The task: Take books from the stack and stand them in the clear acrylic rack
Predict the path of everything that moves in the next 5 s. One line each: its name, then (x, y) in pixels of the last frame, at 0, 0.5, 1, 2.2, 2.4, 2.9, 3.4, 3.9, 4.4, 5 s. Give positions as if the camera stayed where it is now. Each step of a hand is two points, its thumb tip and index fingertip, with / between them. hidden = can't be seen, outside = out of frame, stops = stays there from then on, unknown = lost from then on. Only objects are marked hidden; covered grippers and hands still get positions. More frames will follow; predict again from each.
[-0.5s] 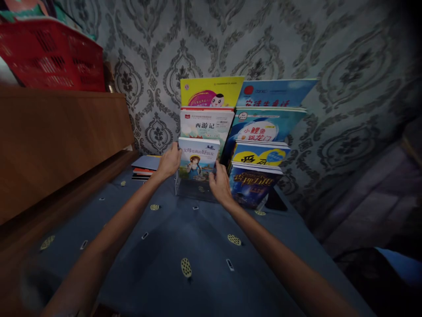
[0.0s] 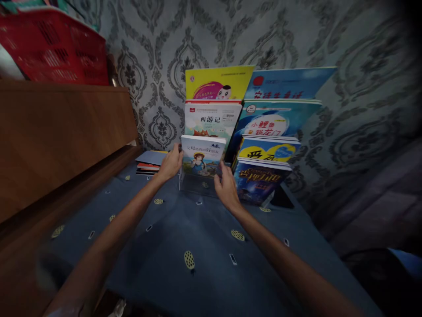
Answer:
thin gray-blue booklet: (152, 158) (152, 158) (156, 154) (154, 155) (155, 155) (142, 180) (167, 223) (173, 226) (175, 224) (177, 226)
left hand: (181, 153)/(182, 148) (162, 168)/(156, 160) (162, 169)/(160, 165) (163, 163)/(166, 162) (160, 167)/(162, 165) (150, 194)/(155, 195) (190, 258)/(199, 250) (158, 210)/(164, 204) (157, 210)/(164, 203) (171, 233)/(170, 222)
right hand: (216, 175)/(218, 159) (209, 214)/(203, 203) (209, 216)/(202, 208) (209, 217)/(201, 212) (209, 218)/(202, 213) (207, 216)/(200, 214) (200, 227)/(191, 217) (192, 235)/(186, 220) (185, 223)/(186, 207) (190, 260)/(184, 237)

